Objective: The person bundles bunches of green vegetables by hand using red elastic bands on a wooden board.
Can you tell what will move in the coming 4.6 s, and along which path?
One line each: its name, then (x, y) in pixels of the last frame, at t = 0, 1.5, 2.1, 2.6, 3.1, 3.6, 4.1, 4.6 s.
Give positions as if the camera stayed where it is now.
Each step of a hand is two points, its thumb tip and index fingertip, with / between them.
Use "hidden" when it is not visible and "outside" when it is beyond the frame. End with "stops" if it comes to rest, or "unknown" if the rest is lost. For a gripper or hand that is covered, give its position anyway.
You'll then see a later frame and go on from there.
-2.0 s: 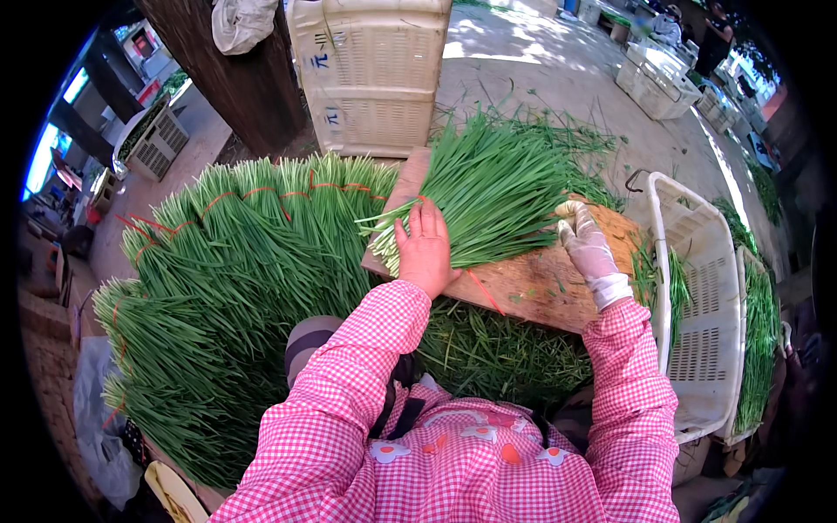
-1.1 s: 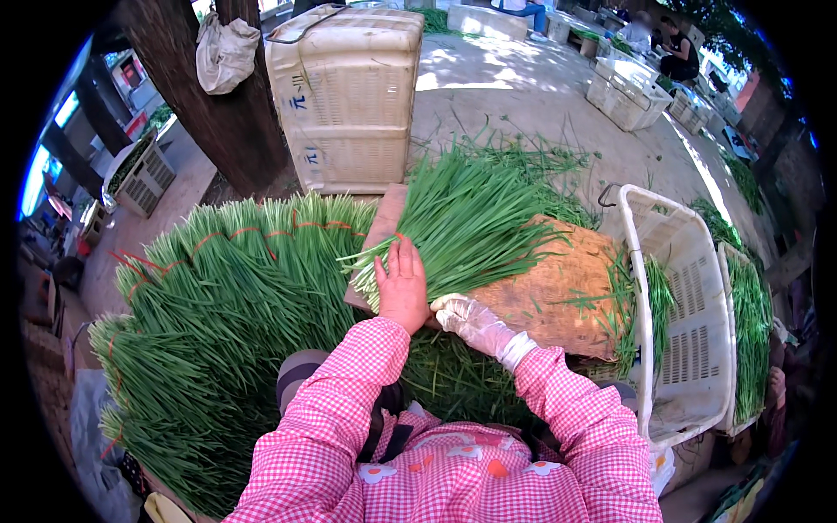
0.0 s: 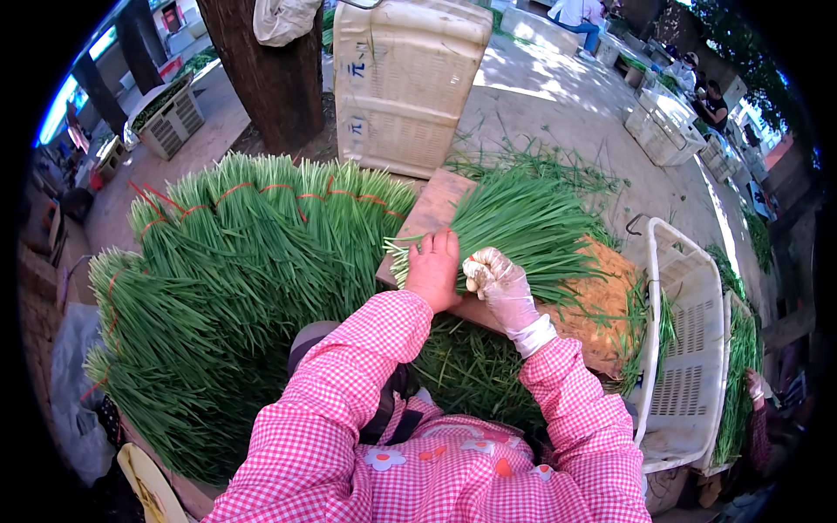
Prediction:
bunch of green chives: (504, 241) (506, 236) (504, 228) (501, 224) (510, 233) (507, 228) stops
red tie band: hidden (454, 271) (466, 255) (464, 255) (446, 232) stops
left hand: (458, 288)/(451, 231) (466, 292)/(445, 232) (464, 287)/(445, 233) (462, 285)/(443, 236) (463, 284)/(440, 230) (437, 228)/(437, 223) (440, 231)/(436, 215) (440, 229)/(444, 227)
right hand: (468, 271)/(465, 270) (444, 238)/(444, 241) (471, 273)/(477, 256) (472, 261)/(475, 246) (445, 245)/(449, 230) (445, 240)/(453, 232) stops

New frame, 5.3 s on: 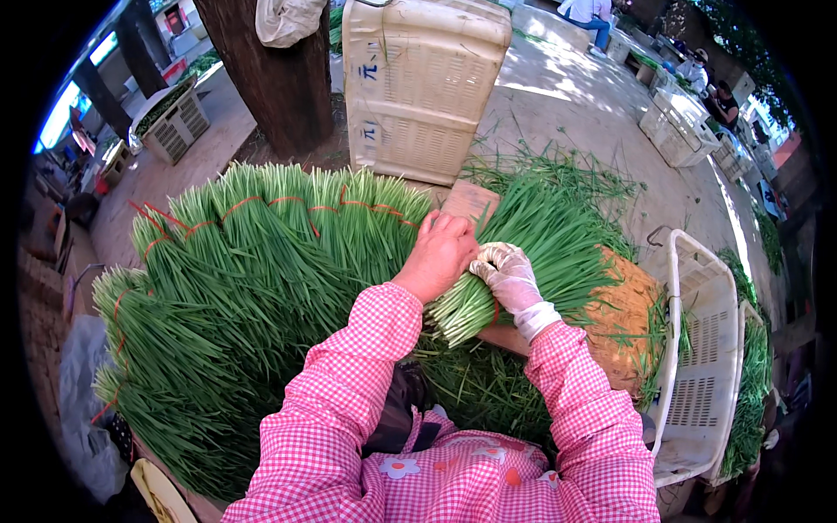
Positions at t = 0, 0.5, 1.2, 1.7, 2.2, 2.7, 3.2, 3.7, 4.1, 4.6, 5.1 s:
bunch of green chives: (536, 251) (535, 254) (543, 255) (529, 256) (529, 269) (543, 297) (555, 302) (552, 293) (566, 299) (548, 319) (597, 294)
red tie band: (494, 311) (473, 260) (474, 258) (479, 283) (500, 300) (543, 325) (548, 334) (541, 326) (548, 334) (542, 361) (557, 407)
left hand: (472, 256)/(470, 248) (450, 289)/(460, 280) (450, 327)/(447, 257) (481, 319)/(458, 258) (470, 285)/(464, 279) (521, 344)/(529, 341) (536, 359)/(538, 343) (523, 325)/(537, 333) (542, 329)/(545, 333) (515, 359)/(523, 360) (567, 350)/(557, 277)
right hand: (473, 266)/(476, 261) (476, 270)/(481, 266) (476, 269)/(478, 265) (487, 325)/(487, 319) (493, 335)/(481, 330) (546, 376)/(517, 362) (567, 381)/(577, 381) (522, 375)/(542, 366) (539, 390)/(546, 379) (583, 365)/(547, 367) (602, 362)/(600, 320)

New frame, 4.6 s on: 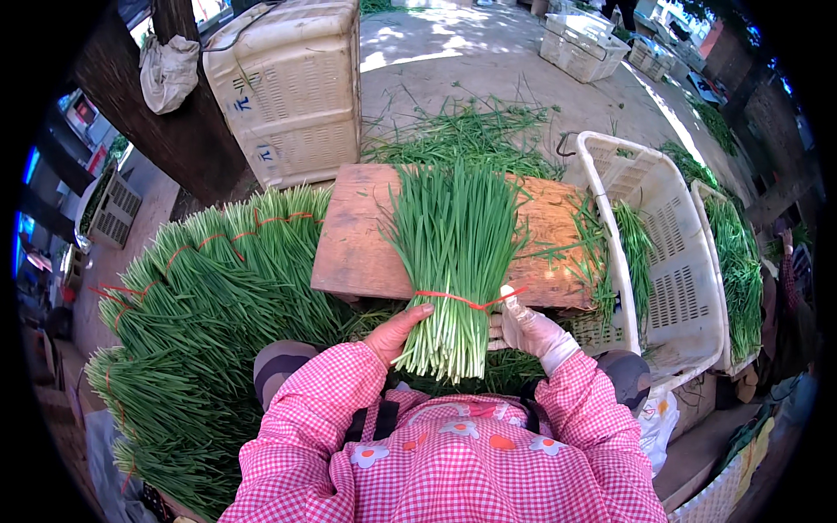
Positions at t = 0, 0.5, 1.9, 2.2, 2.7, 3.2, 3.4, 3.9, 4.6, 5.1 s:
bunch of green chives: (454, 259) (454, 211) (352, 256) (386, 247) (426, 258) (417, 268) (429, 273) (393, 142) (450, 165) (432, 224)
red tie band: (463, 301) (460, 335) (402, 303) (414, 334) (429, 323) (426, 328) (437, 346) (417, 257) (321, 173) (390, 230)
left hand: (431, 306)/(448, 307) (432, 276)/(420, 214) (351, 227)/(389, 211) (343, 216)/(387, 192) (411, 291)/(422, 285) (406, 313)/(418, 303) (409, 328)/(425, 306) (383, 216)/(374, 166) (423, 220)/(390, 137) (327, 216)/(326, 199)
right hand: (505, 292)/(476, 306) (484, 278)/(477, 237) (448, 287)/(446, 249) (464, 338)/(430, 278) (457, 313)/(433, 312) (447, 314)/(432, 315) (464, 264)/(438, 261) (412, 187)/(398, 172) (504, 181)/(489, 164) (533, 188)/(535, 166)

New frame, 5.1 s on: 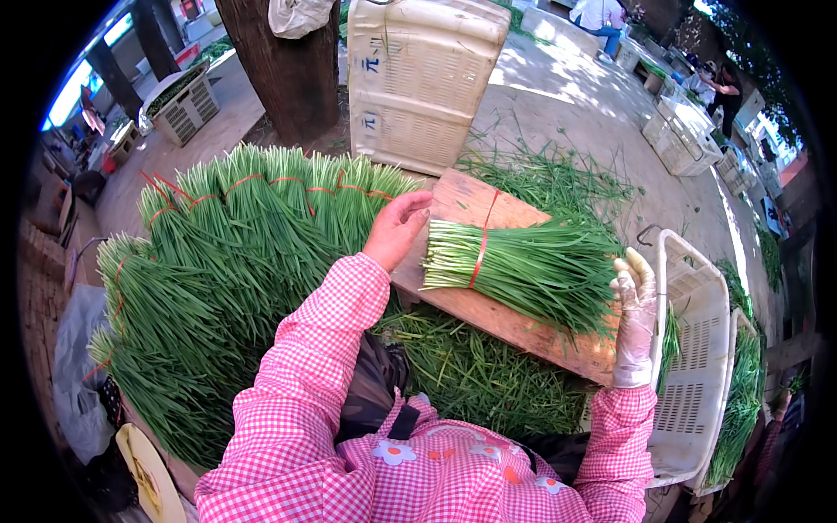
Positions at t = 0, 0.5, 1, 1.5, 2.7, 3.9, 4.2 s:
bunch of green chives: (523, 264) (511, 257) (522, 257) (523, 259) (532, 257) (564, 289) (539, 291)
red tie band: (481, 252) (485, 250) (492, 225) (497, 236) (479, 279) (484, 279) (473, 293)
left hand: (428, 213)/(431, 195) (433, 231)/(433, 223) (424, 207)/(442, 216) (435, 216)/(450, 221) (423, 215)/(450, 221) (471, 317)/(487, 247) (468, 299)/(479, 247)
right hand: (625, 272)/(631, 251) (538, 265)/(544, 240) (453, 266)/(447, 252) (447, 272)/(445, 258) (465, 235)/(452, 220) (523, 258)/(516, 255) (478, 319)/(464, 324)

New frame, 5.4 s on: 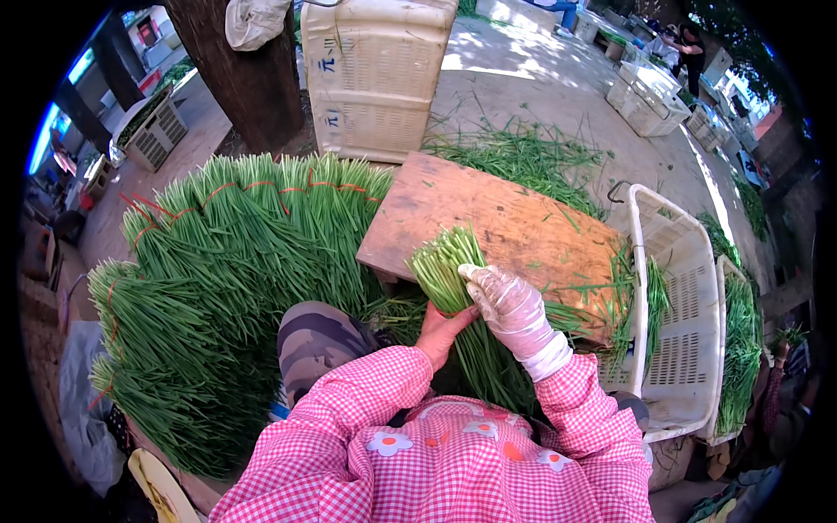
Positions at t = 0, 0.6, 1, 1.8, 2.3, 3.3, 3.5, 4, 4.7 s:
bunch of green chives: (473, 320) (477, 318) (486, 321) (490, 318) (445, 239) (431, 213) (433, 206) (443, 207) (447, 212)
red tie band: (451, 312) (466, 314) (476, 317) (470, 293) (399, 175) (353, 171) (346, 174) (352, 173) (371, 174)
left hand: (478, 309)/(465, 283) (490, 315)/(462, 282) (495, 325)/(465, 283) (469, 303)/(464, 283) (393, 195)/(412, 185) (362, 178)/(364, 160) (354, 178)/(357, 164) (358, 176)/(363, 165) (376, 180)/(381, 168)
right hand: (474, 292)/(471, 274) (480, 286)/(477, 275) (489, 272)/(487, 261) (513, 351)/(530, 290) (517, 266)/(529, 216) (522, 288)/(515, 290) (617, 299)/(602, 292) (561, 265)/(559, 266) (506, 254)/(524, 235)

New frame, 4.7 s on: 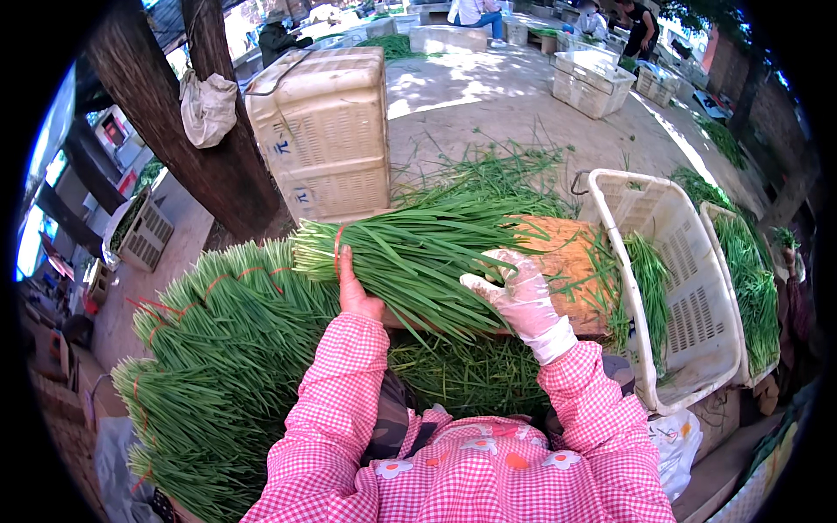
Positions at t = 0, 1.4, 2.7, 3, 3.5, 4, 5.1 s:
bunch of green chives: (412, 259) (410, 244) (422, 256) (408, 247) (412, 247) (418, 249) (405, 243)
red tie band: (337, 243) (323, 245) (334, 233) (315, 247) (317, 245) (325, 241) (315, 248)
left hand: (345, 246)/(349, 233) (326, 248)/(331, 233) (334, 244)/(342, 227) (319, 249)/(324, 235) (322, 248)/(326, 235) (329, 246)/(337, 232) (318, 250)/(326, 238)
right hand: (471, 281)/(484, 259) (405, 421)/(404, 417) (499, 275)/(508, 270) (577, 253)/(569, 247) (587, 253)/(578, 255) (571, 252)/(565, 251) (559, 253)/(559, 248)

